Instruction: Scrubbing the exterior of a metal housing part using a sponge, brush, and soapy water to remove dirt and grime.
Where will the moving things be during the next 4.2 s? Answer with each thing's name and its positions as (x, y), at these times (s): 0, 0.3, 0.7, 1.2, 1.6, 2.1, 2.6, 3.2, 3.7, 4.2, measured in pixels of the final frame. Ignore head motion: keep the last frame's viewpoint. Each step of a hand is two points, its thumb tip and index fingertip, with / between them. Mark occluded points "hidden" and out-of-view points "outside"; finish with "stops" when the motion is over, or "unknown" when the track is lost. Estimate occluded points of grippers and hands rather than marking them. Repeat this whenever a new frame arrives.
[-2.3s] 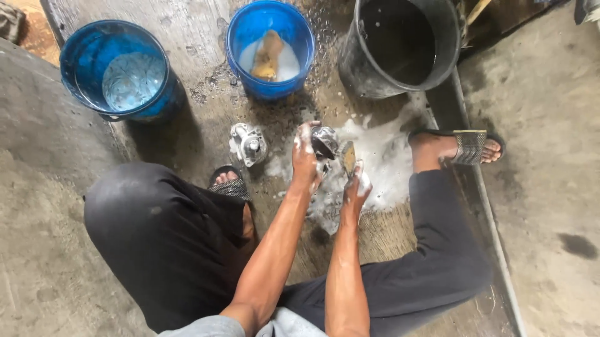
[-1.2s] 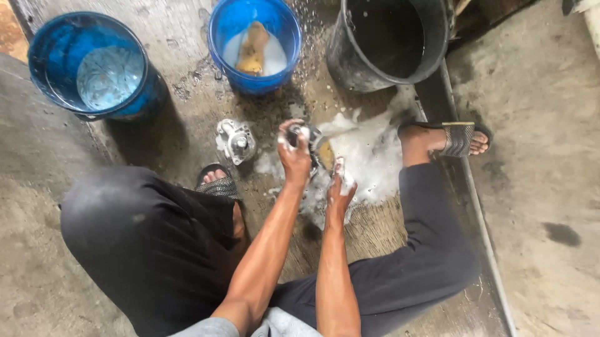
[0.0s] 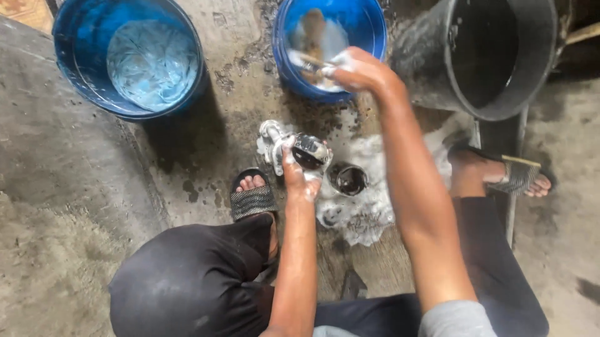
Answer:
black cup-shaped metal housing: (310, 152) (321, 160) (355, 184) (369, 188) (367, 185) (369, 186) (371, 187) (376, 190) (369, 187) (376, 191)
wooden-handled scrub brush: (321, 66) (370, 175) (375, 191) (379, 192) (385, 203) (386, 202) (396, 200) (390, 202) stops
left hand: (290, 141)/(299, 134) (304, 141)/(315, 143) (349, 161)/(347, 164) (363, 169)/(362, 173) (359, 164)/(357, 167) (361, 159)/(367, 168) (380, 180)/(368, 167) (366, 170)/(364, 169) (378, 178)/(366, 165) (370, 172)/(370, 168)
right hand: (333, 76)/(335, 69) (380, 202)/(389, 182) (382, 189)/(376, 194) (383, 191)/(391, 197) (395, 205)/(406, 209) (384, 202)/(408, 208) (403, 194)/(397, 198) (403, 199)/(405, 207) (393, 195)/(396, 198) (404, 202)/(404, 199)

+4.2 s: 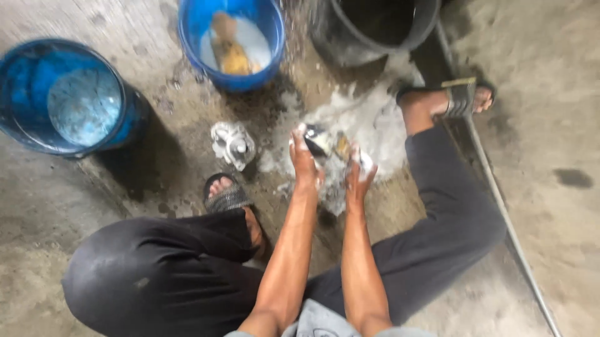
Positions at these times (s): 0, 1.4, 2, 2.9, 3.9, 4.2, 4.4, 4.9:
black cup-shaped metal housing: (318, 140) (328, 142) (317, 143) (302, 145) (305, 147) (314, 147) (317, 148) (308, 140)
wooden-handled scrub brush: (346, 151) (362, 141) (354, 144) (326, 166) (341, 167) (340, 163) (349, 162) (326, 155)
left hand: (302, 124)/(306, 123) (301, 130)/(320, 119) (280, 134)/(305, 116) (285, 136)/(291, 127) (274, 134)/(294, 136) (285, 132)/(302, 134) (294, 135)/(306, 126) (308, 140)/(297, 126)
right hand: (358, 146)/(362, 146) (346, 145)/(342, 148) (336, 151)/(342, 145) (336, 160)/(338, 161) (350, 162)/(339, 165) (346, 155)/(342, 160) (354, 151)/(350, 153) (335, 145)/(338, 148)

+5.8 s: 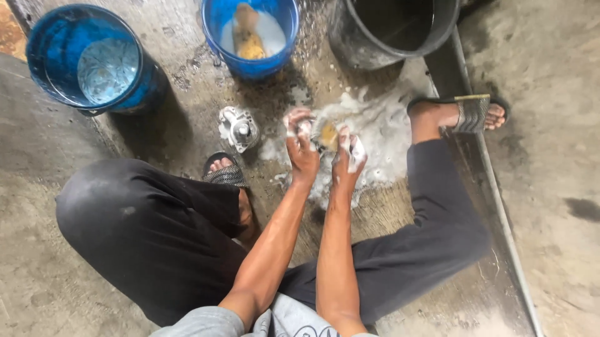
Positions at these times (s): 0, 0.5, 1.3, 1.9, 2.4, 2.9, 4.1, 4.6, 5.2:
black cup-shaped metal housing: (310, 131) (309, 139) (322, 133) (337, 132) (316, 137) (298, 127) (308, 132) (319, 139) (259, 117)
wooden-handled scrub brush: (334, 139) (333, 155) (349, 152) (363, 154) (343, 156) (349, 153) (327, 112) (357, 141) (318, 81)
left hand: (300, 139)/(313, 121) (296, 143)/(311, 123) (302, 121)/(310, 109) (315, 114)/(330, 115) (304, 127)/(304, 112) (269, 119)/(287, 85) (291, 122)/(297, 103) (300, 119)/(322, 121) (234, 107)/(248, 100)
right hand: (336, 140)/(342, 137) (337, 146)/(340, 147) (351, 153)/(341, 154) (359, 157)/(369, 150) (344, 160)/(344, 156) (356, 147)/(350, 158) (328, 142)/(335, 127) (370, 142)/(374, 151) (327, 97)/(334, 98)

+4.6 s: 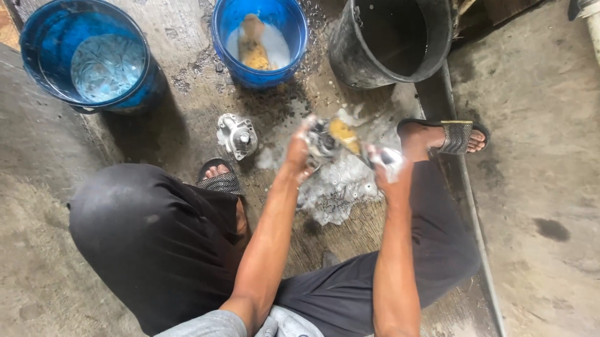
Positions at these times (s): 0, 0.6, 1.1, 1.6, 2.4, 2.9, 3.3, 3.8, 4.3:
black cup-shaped metal housing: (320, 141) (261, 114) (235, 95) (263, 110) (295, 120) (293, 126) (295, 130) (296, 131) (298, 136)
wooden-handled scrub brush: (356, 146) (323, 85) (323, 84) (322, 82) (324, 153) (314, 163) (313, 164) (316, 163) (325, 155)
left hand: (303, 120)/(323, 124) (236, 102)/(250, 97) (217, 101)/(227, 90) (242, 106)/(236, 107) (301, 126)/(305, 103) (302, 128)/(305, 109) (296, 120)/(304, 121) (294, 117)/(301, 112) (305, 123)/(306, 131)
right hand: (369, 149)/(372, 157) (332, 101)/(338, 102) (282, 43)/(287, 45) (341, 103)/(341, 102) (335, 178)/(339, 167) (327, 178)/(325, 171) (329, 184)/(326, 180) (338, 180)/(329, 172) (340, 187)/(345, 175)

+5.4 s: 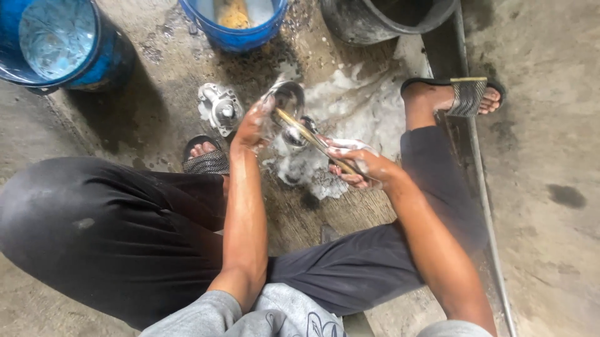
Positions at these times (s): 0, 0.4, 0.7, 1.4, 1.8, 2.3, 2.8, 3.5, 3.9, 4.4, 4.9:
black cup-shaped metal housing: (286, 99) (286, 102) (289, 108) (291, 102) (285, 96) (292, 105) (292, 102) (280, 64) (286, 38) (309, 47) (305, 36)
wooden-handled scrub brush: (317, 141) (315, 135) (307, 146) (314, 132) (314, 128) (322, 132) (316, 128) (292, 123) stops
left hand: (277, 100)/(285, 85) (286, 92)/(295, 87) (291, 98)/(298, 97) (296, 91)/(302, 93) (291, 87)/(301, 86) (293, 86)/(303, 86) (298, 93)/(299, 92) (264, 40)/(279, 42) (274, 13)/(296, 12) (291, 26)/(301, 28) (292, 13)/(306, 27)
right hand: (326, 148)/(322, 163) (338, 154)/(336, 145) (326, 161)/(321, 142) (336, 162)/(337, 149) (336, 160)/(333, 148) (339, 160)/(338, 144) (337, 168)/(341, 162) (349, 85)/(350, 80) outside outside outside/(366, 6)

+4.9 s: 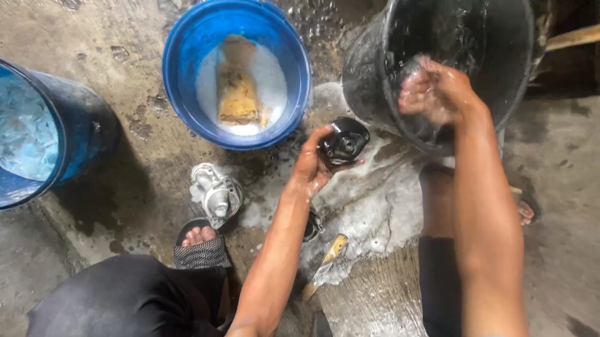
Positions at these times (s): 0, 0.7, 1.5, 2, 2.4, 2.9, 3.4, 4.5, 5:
black cup-shaped metal housing: (344, 141) (336, 133) (342, 137) (354, 140) (344, 138) (339, 136) (447, 76) hidden outside
left hand: (333, 119)/(345, 126) (316, 117)/(337, 112) (324, 119)/(345, 110) (337, 121)/(353, 124) (328, 111)/(351, 119) (313, 121)/(340, 121) (333, 132)/(348, 135) (292, 189)/(290, 179) (286, 226)/(284, 211)
right hand: (426, 64)/(409, 88) (443, 84)/(441, 82) (435, 86)/(439, 89) (386, 123)/(372, 120) (443, 85)/(441, 89) (344, 170)/(346, 143) (462, 60)/(472, 57) (430, 260)/(441, 237) outside/(436, 335)

